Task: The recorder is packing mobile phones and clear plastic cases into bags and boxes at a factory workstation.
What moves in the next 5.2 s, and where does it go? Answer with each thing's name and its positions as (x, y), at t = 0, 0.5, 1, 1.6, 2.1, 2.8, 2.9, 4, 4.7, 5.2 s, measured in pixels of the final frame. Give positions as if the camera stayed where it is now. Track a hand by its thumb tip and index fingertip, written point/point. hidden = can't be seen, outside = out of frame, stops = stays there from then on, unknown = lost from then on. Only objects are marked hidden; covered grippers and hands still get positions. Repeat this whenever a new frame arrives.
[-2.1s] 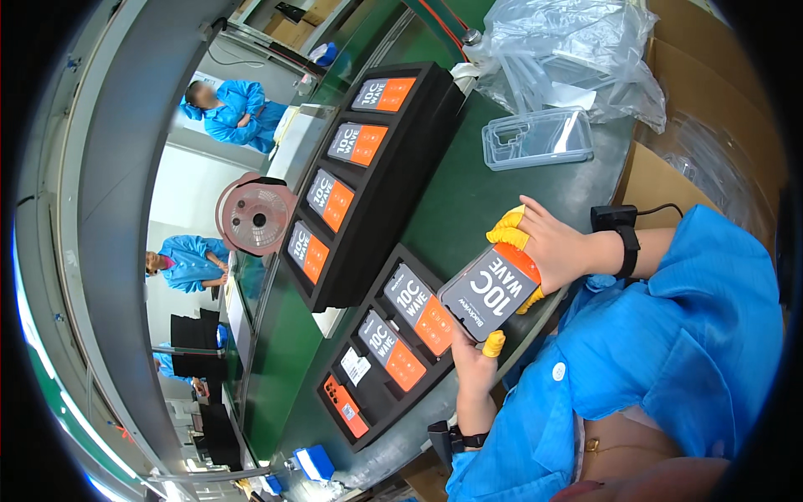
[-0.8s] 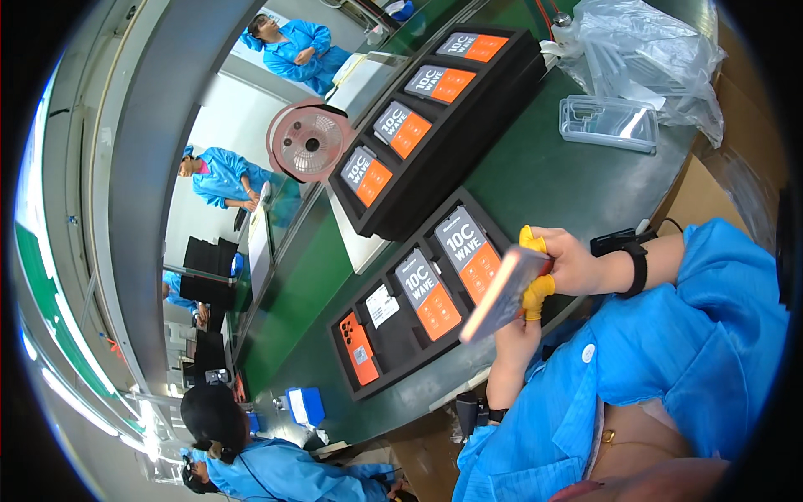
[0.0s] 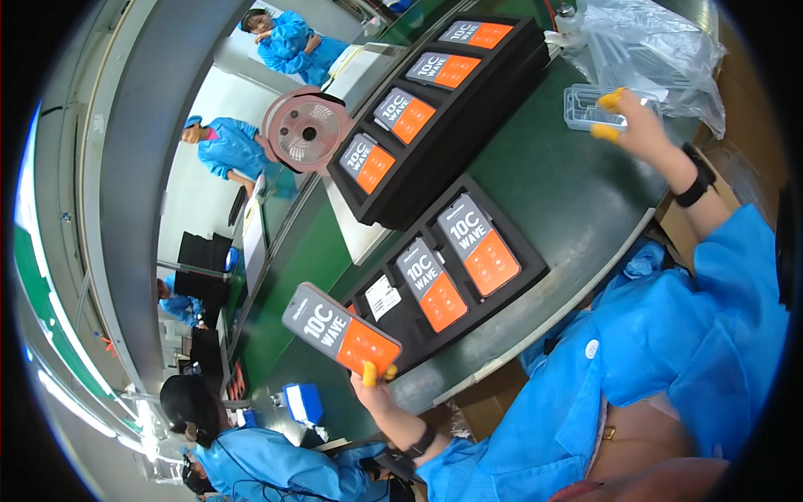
orange phone with 10C WAVE screen film: (341, 333) (393, 318) (393, 318) (393, 318) (393, 318) (393, 318) (393, 318) (393, 318) (393, 318) (449, 325)
orange phone with 10C WAVE screen film: (358, 338) (354, 330) (351, 348) (561, 163) (580, 210) (558, 223) (557, 221) (443, 278) (361, 341) (320, 275)
clear plastic phone case: (607, 105) (606, 99) (590, 215) (563, 230) (577, 212) hidden hidden hidden hidden hidden
black foam tray of phones: (433, 279) (433, 279) (433, 279) (433, 279) (433, 279) (433, 279) (433, 279) (433, 279) (433, 279) (494, 281)
left hand: (366, 365)/(370, 351) (367, 346)/(355, 362) (342, 358)/(346, 354) (555, 239)/(522, 214) (577, 257)/(528, 202) (553, 255)/(525, 242) (553, 254)/(525, 241) (474, 320)/(468, 306) (329, 372)/(328, 383) (351, 334)/(356, 339)
right hand: (599, 136)/(602, 110) (622, 111)/(634, 103) (614, 230)/(614, 214) (582, 173)/(578, 163) (595, 230)/(572, 175) (582, 264)/(562, 178) (583, 258)/(562, 180) (519, 254)/(508, 231) (530, 245)/(530, 206) (571, 203)/(559, 167)

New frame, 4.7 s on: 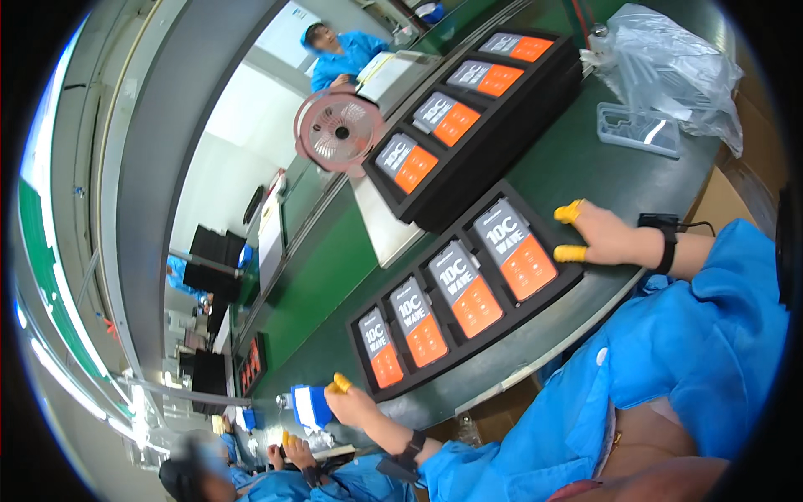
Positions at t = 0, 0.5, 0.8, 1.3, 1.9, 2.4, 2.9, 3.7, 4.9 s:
orange phone with 10C WAVE screen film: (418, 323) (478, 333) (402, 181) (429, 117) stops
orange phone with 10C WAVE screen film: (379, 348) (346, 274) (320, 205) (380, 164) (386, 163) stops
black foam tray of phones: (454, 296) (535, 288) (459, 129) (456, 94) stops
large translucent plastic bag of cases: (668, 69) (668, 69) (668, 69) (668, 69) (668, 69) (668, 69) (671, 72) (682, 66) (701, 36)
stack of clear plastic phone cases: hidden hidden hidden hidden (645, 67) (645, 67) (651, 64) (653, 67) (630, 133)
stack of clear plastic phone cases: hidden hidden hidden hidden hidden hidden (678, 73) (661, 68) (640, 43)
left hand: (343, 378)/(341, 389) (370, 339)/(374, 346) (326, 258)/(341, 255) (359, 203)/(356, 222) (560, 198)/(539, 193) (641, 129)/(613, 94) (650, 105)/(628, 86) (631, 134)/(621, 103) (632, 174)/(596, 159)
right hand: (561, 256)/(561, 218) (601, 216)/(590, 182) (592, 57)/(577, 32) (526, 34)/(524, 26) (682, 32)/(672, 20) unknown

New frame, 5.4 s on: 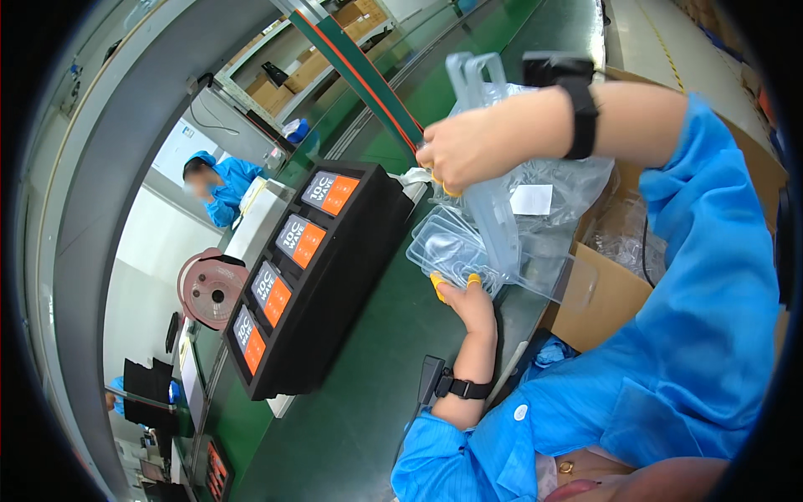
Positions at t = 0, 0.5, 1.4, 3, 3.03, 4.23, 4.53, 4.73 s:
stack of clear plastic phone cases: (452, 248) (455, 258) (447, 260) (477, 228) stops
stack of clear plastic phone cases: (489, 176) (471, 184) (505, 205) (506, 185) stops
left hand: (468, 284)/(436, 273) (465, 282)/(435, 272) (458, 280)/(449, 271) (450, 272)/(453, 267) (446, 281)/(451, 274) (365, 438)/(366, 416) (375, 441)/(371, 427) (375, 455)/(371, 435)
right hand: (467, 169)/(464, 172) (464, 205)/(462, 204) (520, 262)/(510, 243) (494, 171)/(483, 153) (495, 177)/(485, 158) (352, 444)/(341, 434) (363, 453)/(348, 444) (368, 466)/(351, 455)

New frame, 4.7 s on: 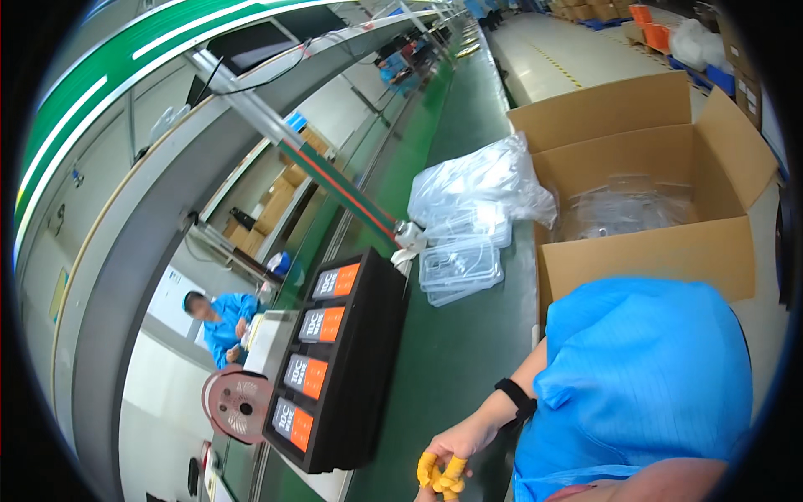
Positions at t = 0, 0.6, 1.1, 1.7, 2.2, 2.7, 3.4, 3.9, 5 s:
black foam tray of phones: outside outside outside outside outside outside outside (397, 498) (402, 477)
orange phone with 10C WAVE screen film: outside outside outside outside outside outside outside (423, 480) (411, 452)
orange phone with 10C WAVE screen film: outside outside outside outside outside outside outside outside (400, 474)
clear plastic phone case: hidden hidden hidden hidden hidden hidden (455, 269) (453, 264) (487, 380)
left hand: (450, 480)/(439, 468) (473, 456)/(471, 441) (455, 392)/(469, 361) (349, 487)/(333, 493) outside (321, 499)/outside outside (473, 488)/(468, 497) (404, 478)/(402, 471)
right hand: (447, 484)/(426, 486) (482, 472)/(464, 481) (402, 385)/(394, 389) (453, 346)/(443, 334) (437, 343)/(444, 330) (431, 344)/(439, 331) (427, 353)/(437, 340) (453, 310)/(450, 294) (494, 384)/(478, 374)

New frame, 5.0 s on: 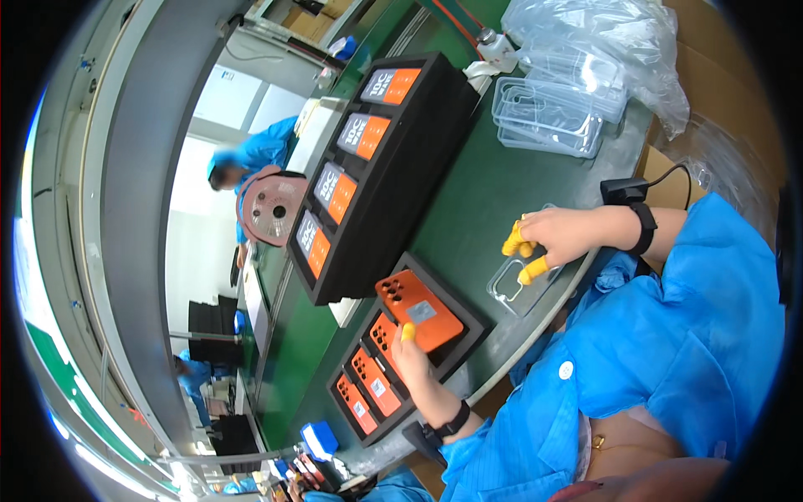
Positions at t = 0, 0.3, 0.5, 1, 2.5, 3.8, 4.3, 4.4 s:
orange phone with 10C WAVE screen film: (419, 310) (470, 267) (478, 248) (523, 266) (493, 277) (421, 307) stops
clear plastic phone case: (526, 270) (546, 221) (546, 221) (517, 270) hidden hidden hidden hidden
clear plastic phone case: hidden hidden hidden hidden (547, 111) (545, 98) (524, 250) (523, 250)
left hand: (407, 326)/(408, 315) (468, 301)/(470, 287) (512, 304)/(470, 287) (525, 311)/(473, 288) (474, 300)/(464, 298) (433, 336)/(443, 344) (415, 361)/(399, 372) (422, 360)/(400, 369)
right hand: (530, 280)/(521, 254) (473, 250)/(466, 242) (504, 250)/(492, 231) (549, 274)/(514, 237) (504, 282)/(505, 245) (554, 114)/(555, 105) (566, 264)/(557, 249) (565, 267)/(557, 251)

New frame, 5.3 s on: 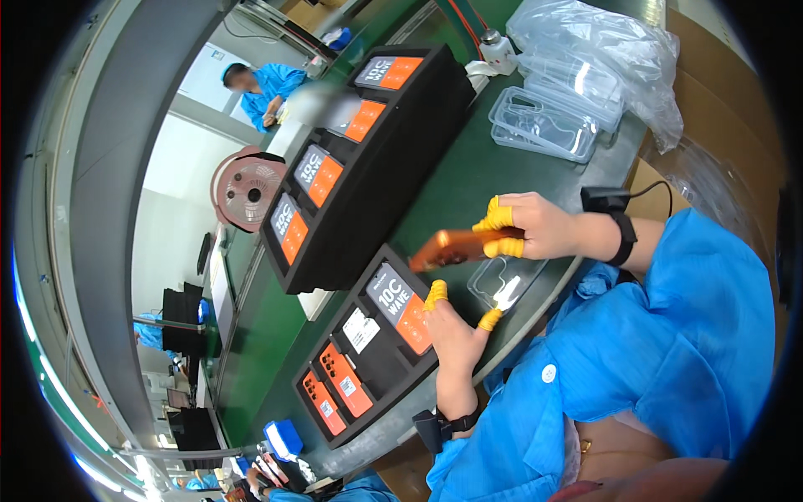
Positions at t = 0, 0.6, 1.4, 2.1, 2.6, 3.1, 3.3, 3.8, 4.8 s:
orange phone with 10C WAVE screen film: (464, 246) (492, 285) (475, 300) (349, 362) (366, 347) (371, 354) stops
orange phone with 10C WAVE screen film: (345, 380) (345, 380) (345, 380) (345, 380) (345, 380) (343, 381) (342, 387) (469, 265) (500, 277)
clear plastic phone case: (506, 276) (488, 290) hidden hidden hidden hidden hidden hidden hidden
clear plastic phone case: hidden hidden hidden (547, 124) (531, 117) (512, 250) (521, 253) (539, 231) (487, 281)
left hand: (492, 307)/(448, 289) (500, 330)/(428, 303) (471, 332)/(447, 311) (386, 375)/(383, 371) (372, 372)/(372, 377) (350, 395)/(344, 404) (336, 394)/(335, 396) (450, 299)/(440, 282) (504, 326)/(453, 293)
right hand: (494, 246)/(485, 230) (525, 304)/(474, 253) (496, 300)/(485, 260) (488, 232)/(484, 186) (537, 144)/(546, 129) (533, 280)/(535, 259) (544, 276)/(543, 256) (459, 261)/(456, 242) (512, 304)/(484, 235)

